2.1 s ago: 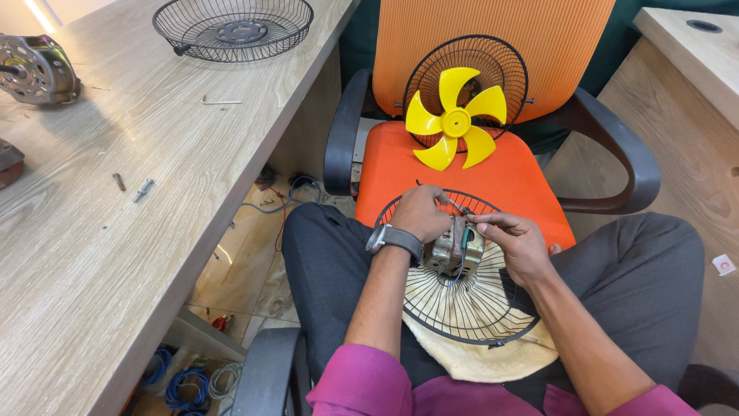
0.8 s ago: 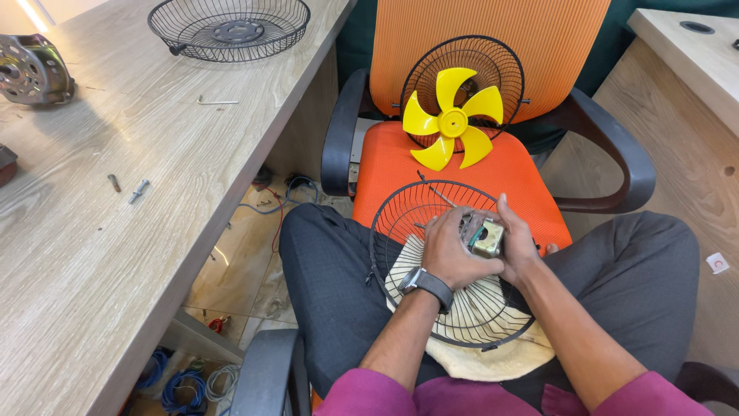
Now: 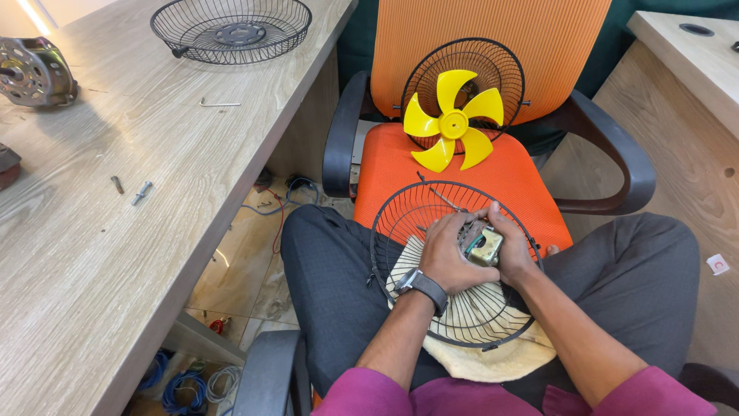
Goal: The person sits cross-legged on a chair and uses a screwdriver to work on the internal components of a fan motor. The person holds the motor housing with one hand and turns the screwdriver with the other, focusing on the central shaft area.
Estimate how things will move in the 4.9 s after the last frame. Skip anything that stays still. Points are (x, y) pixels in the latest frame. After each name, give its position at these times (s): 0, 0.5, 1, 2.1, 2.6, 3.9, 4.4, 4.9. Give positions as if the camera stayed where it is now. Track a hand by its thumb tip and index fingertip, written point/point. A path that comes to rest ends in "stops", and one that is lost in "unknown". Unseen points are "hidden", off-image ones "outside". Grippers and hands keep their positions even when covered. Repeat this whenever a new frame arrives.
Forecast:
small metal fan motor: (478, 243) (472, 240) (464, 233) (468, 228) (466, 225) (480, 227) (478, 226) (498, 233)
red and black screwdriver: (448, 201) (499, 229) (486, 222) (535, 192) (534, 199) (554, 200) (539, 208) (582, 217)
left hand: (492, 273)/(469, 217) (490, 267)/(461, 213) (483, 255)/(451, 210) (494, 239)/(450, 214) (491, 231)/(448, 210) (501, 233)/(468, 215) (498, 233)/(467, 217) (518, 240)/(481, 213)
right hand: (490, 179)/(459, 201) (486, 211)/(489, 212) (473, 229)/(476, 217) (590, 155)/(580, 152) (569, 181)/(584, 159) (568, 177)/(572, 171) (544, 183)/(540, 185) (599, 193)/(597, 195)

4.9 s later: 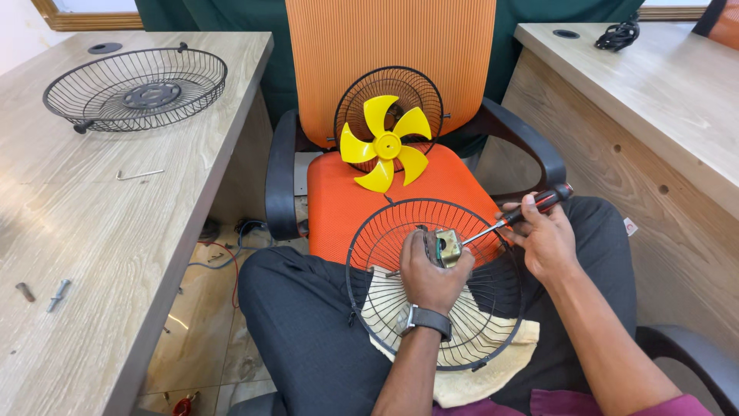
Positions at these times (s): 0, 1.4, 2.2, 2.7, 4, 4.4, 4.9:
red and black screwdriver: (517, 215) (497, 201) (504, 199) (492, 204) (484, 200) (491, 206) (492, 203)
right hand: (527, 188)/(526, 190) (508, 186)/(518, 171) (488, 201)/(495, 184) (472, 199)/(489, 189) (482, 185)/(489, 179) (481, 189)/(499, 180) (482, 189)/(490, 184)

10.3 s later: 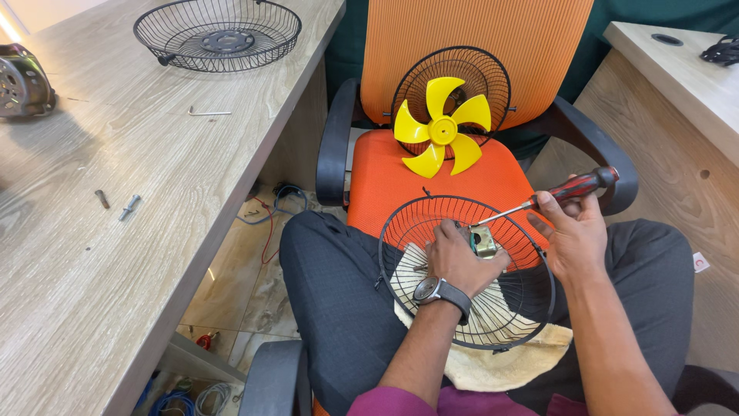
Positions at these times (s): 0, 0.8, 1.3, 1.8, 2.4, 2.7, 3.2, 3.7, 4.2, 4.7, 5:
right hand: (544, 196)/(568, 175) (555, 194)/(566, 181) (553, 192)/(563, 179) (548, 192)/(553, 187) (545, 196)/(549, 190) (548, 199)/(549, 191) (543, 194)/(543, 196) (536, 195)/(541, 194) (541, 195)/(542, 194) (552, 202)/(542, 194) (542, 200)/(541, 200)

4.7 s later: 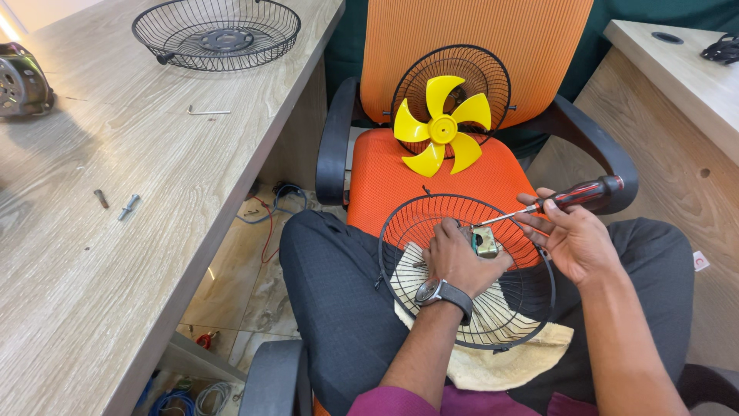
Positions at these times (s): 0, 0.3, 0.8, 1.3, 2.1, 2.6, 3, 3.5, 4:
right hand: (551, 201)/(542, 194) (541, 200)/(540, 199) (542, 198)/(537, 195) (550, 199)/(543, 194) (540, 201)/(535, 192) (533, 198)/(533, 197) (544, 197)/(537, 193) (534, 198)/(538, 202) (534, 196)/(539, 198)

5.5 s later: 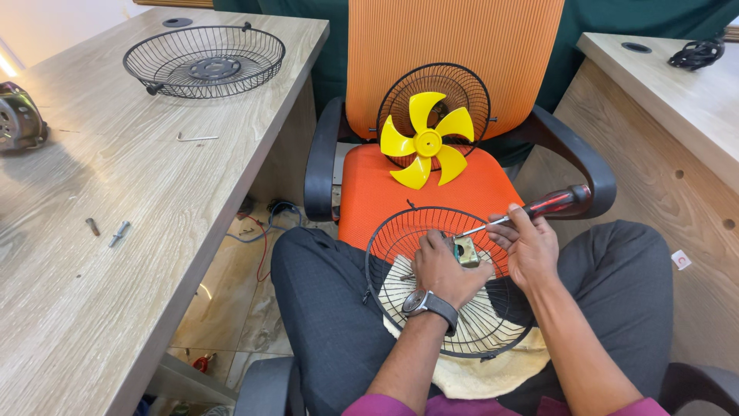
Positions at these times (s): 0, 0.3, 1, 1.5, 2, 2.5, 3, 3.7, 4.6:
red and black screwdriver: (522, 214) (523, 211) (526, 217) (526, 218) (525, 210) (528, 218) (503, 231) (517, 236) (519, 217)
left hand: (486, 267)/(439, 237) (488, 267)/(441, 237) (487, 270)/(443, 238) (486, 270)/(442, 238) (487, 269)/(444, 240) (487, 270)/(443, 238) (494, 271)/(433, 241) (447, 286)/(468, 251) (475, 272)/(452, 233)
right hand: (514, 201)/(511, 204) (526, 203)/(513, 204) (525, 197)/(515, 204) (515, 199)/(516, 207) (521, 201)/(515, 204) (533, 204)/(519, 210) (495, 221)/(488, 218) (509, 223)/(498, 231) (501, 216)/(493, 219)

